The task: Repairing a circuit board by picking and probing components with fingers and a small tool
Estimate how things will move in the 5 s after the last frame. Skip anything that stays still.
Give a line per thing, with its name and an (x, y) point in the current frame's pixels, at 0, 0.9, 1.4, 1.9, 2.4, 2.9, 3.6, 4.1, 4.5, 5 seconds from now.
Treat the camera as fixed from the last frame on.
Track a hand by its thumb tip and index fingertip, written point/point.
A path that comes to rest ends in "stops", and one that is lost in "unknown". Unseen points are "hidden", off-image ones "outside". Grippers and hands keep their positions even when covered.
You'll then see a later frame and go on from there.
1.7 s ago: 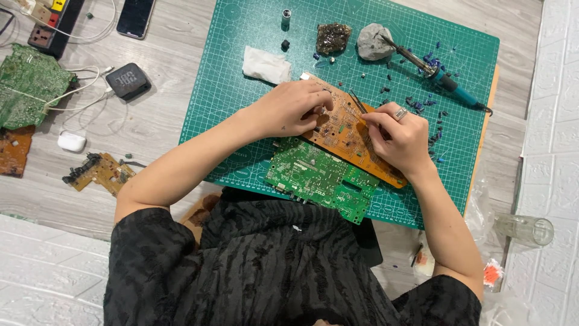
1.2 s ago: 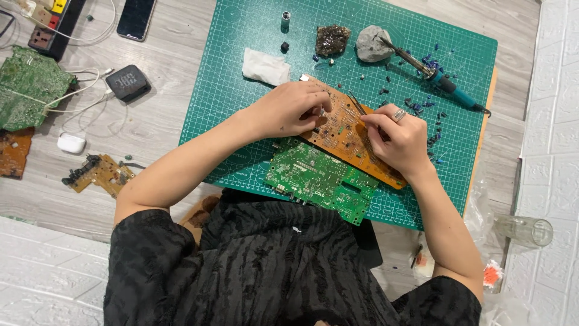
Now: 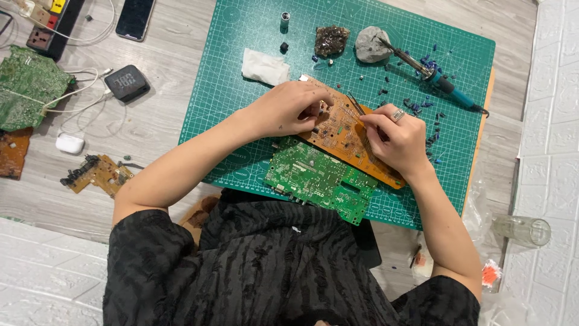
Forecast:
metal tweezers: (357, 108) (355, 110) (355, 110) (354, 111) (346, 119) (336, 113) (334, 122) (326, 125) stops
left hand: (315, 119)/(333, 106) (314, 118)/(335, 104) (317, 116)/(334, 103) (316, 116)/(329, 114) (314, 116)/(329, 108) (300, 82)/(315, 77) (304, 85)/(309, 84) (305, 87)/(309, 85) stops
right hand: (370, 119)/(363, 121) (368, 121)/(362, 125) (371, 120)/(364, 125) (374, 119)/(362, 125) (364, 123)/(357, 128) (350, 122)/(345, 118) (360, 129)/(341, 125) (346, 133)/(335, 130) (343, 130)/(338, 126) (346, 129)/(339, 123)

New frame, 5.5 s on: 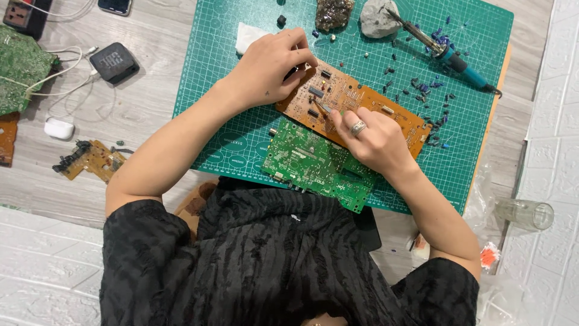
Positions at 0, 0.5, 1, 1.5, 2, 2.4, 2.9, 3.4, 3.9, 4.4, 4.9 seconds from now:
right hand: (335, 114)/(335, 111) (341, 112)/(337, 111) (347, 116)/(329, 107) (343, 112)/(328, 103) (336, 114)/(326, 109) (334, 115)/(328, 111) (331, 116)/(326, 106) (337, 112)/(327, 106) (336, 117)/(323, 109) (333, 112)/(330, 108) (330, 112)/(333, 113)

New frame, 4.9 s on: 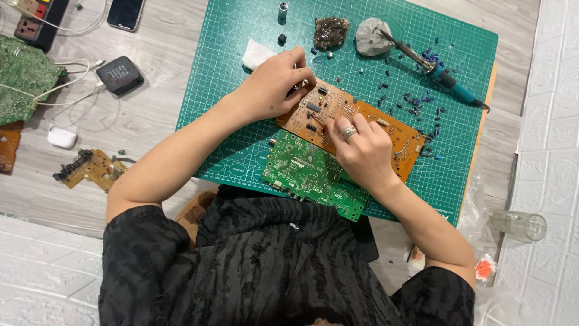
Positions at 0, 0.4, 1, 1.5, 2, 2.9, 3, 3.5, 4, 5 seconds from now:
metal tweezers: (322, 121) (317, 120) (317, 121) (335, 117) (340, 117) (343, 107) (344, 108) (340, 111) (348, 110) (348, 111)
left hand: (307, 89)/(310, 84) (306, 89)/(310, 84) (306, 88)/(309, 84) (310, 87)/(310, 82) (334, 112)/(329, 111) (323, 90)/(318, 91) (323, 89)/(319, 90) (322, 102)/(320, 104) (331, 97)/(341, 89) (334, 107)/(337, 99)
right hand: (328, 123)/(331, 124) (338, 126)/(322, 120) (337, 124)/(327, 117) (341, 121)/(338, 119) (349, 121)/(346, 122) (357, 116)/(351, 111) (356, 116)/(351, 111) (350, 119)/(347, 112) (357, 116)/(353, 107) (356, 117)/(351, 111)

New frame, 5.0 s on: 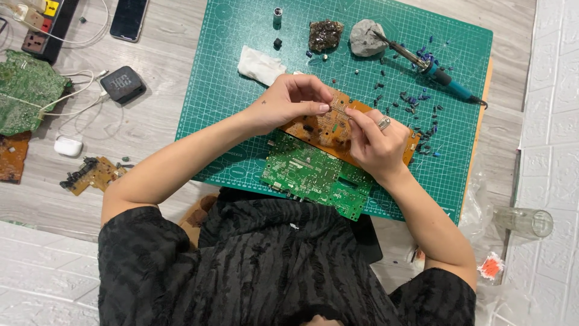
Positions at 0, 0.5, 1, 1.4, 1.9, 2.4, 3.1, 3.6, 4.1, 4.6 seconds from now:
metal tweezers: (343, 111) (338, 117) (341, 111) (346, 110) (342, 112) (340, 113) (341, 113) (339, 115) (335, 118) (333, 120)
left hand: (329, 108)/(332, 100) (324, 112)/(328, 95) (328, 105)/(332, 100) (305, 76)/(318, 58) (330, 104)/(329, 100) (331, 104)/(326, 105) (328, 104)/(325, 106) (326, 104)/(323, 109) (324, 112)/(323, 117) (324, 116)/(325, 117)
right hand: (351, 117)/(347, 111) (347, 120)/(344, 121) (352, 116)/(347, 117) (354, 117)/(350, 112) (353, 118)/(347, 117) (349, 119)/(344, 118) (348, 118)/(345, 118) (348, 119)/(343, 118) (346, 121)/(340, 119) (343, 126)/(336, 118)

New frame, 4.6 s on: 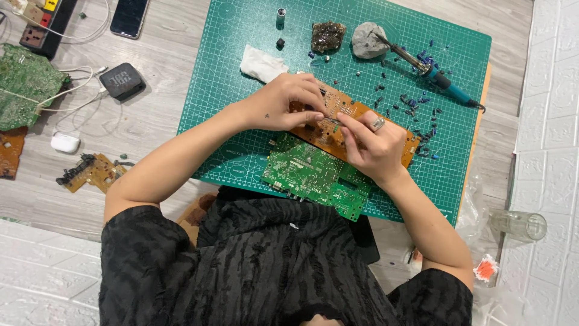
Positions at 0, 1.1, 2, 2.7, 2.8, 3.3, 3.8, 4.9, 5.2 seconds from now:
metal tweezers: (335, 120) (346, 119) (349, 120) (347, 123) (346, 124) (344, 124) (344, 126) (345, 120) (345, 119)
left hand: (326, 116)/(326, 117) (329, 105)/(328, 107) (334, 113)/(338, 113) (333, 119)/(336, 119) (333, 121)/(336, 120) (337, 118)/(335, 118) (336, 117)/(333, 117) (322, 98)/(317, 113) (318, 97)/(315, 107)
right hand: (344, 126)/(337, 118) (345, 119)/(347, 113) (347, 118)/(347, 110) (347, 118)/(343, 117) (349, 120)/(345, 119) (346, 123)/(341, 119) (345, 126)/(342, 124) (346, 120)/(343, 118) (346, 119)/(343, 117)

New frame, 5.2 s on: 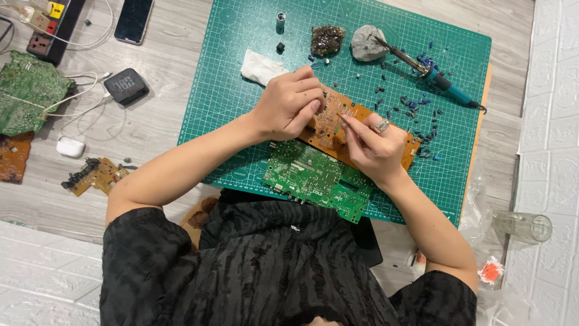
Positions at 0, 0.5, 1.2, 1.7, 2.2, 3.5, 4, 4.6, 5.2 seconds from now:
metal tweezers: (345, 121) (345, 119) (335, 115) (335, 120) (333, 123) (327, 122) stops
left hand: (318, 101)/(315, 110) (319, 67)/(323, 52) (307, 108)/(309, 110) (311, 106)/(310, 109) (312, 113)/(310, 111) (311, 117)/(308, 113) (309, 120)/(309, 113) (309, 116)/(310, 115) (303, 109)/(304, 112)
right hand: (346, 122)/(342, 120) (343, 121)/(343, 116) (346, 123)/(338, 112) (346, 126)/(338, 117) (348, 129)/(336, 117) (344, 126)/(332, 121) (335, 127)/(329, 121) (334, 131)/(326, 123) (337, 130)/(331, 130)

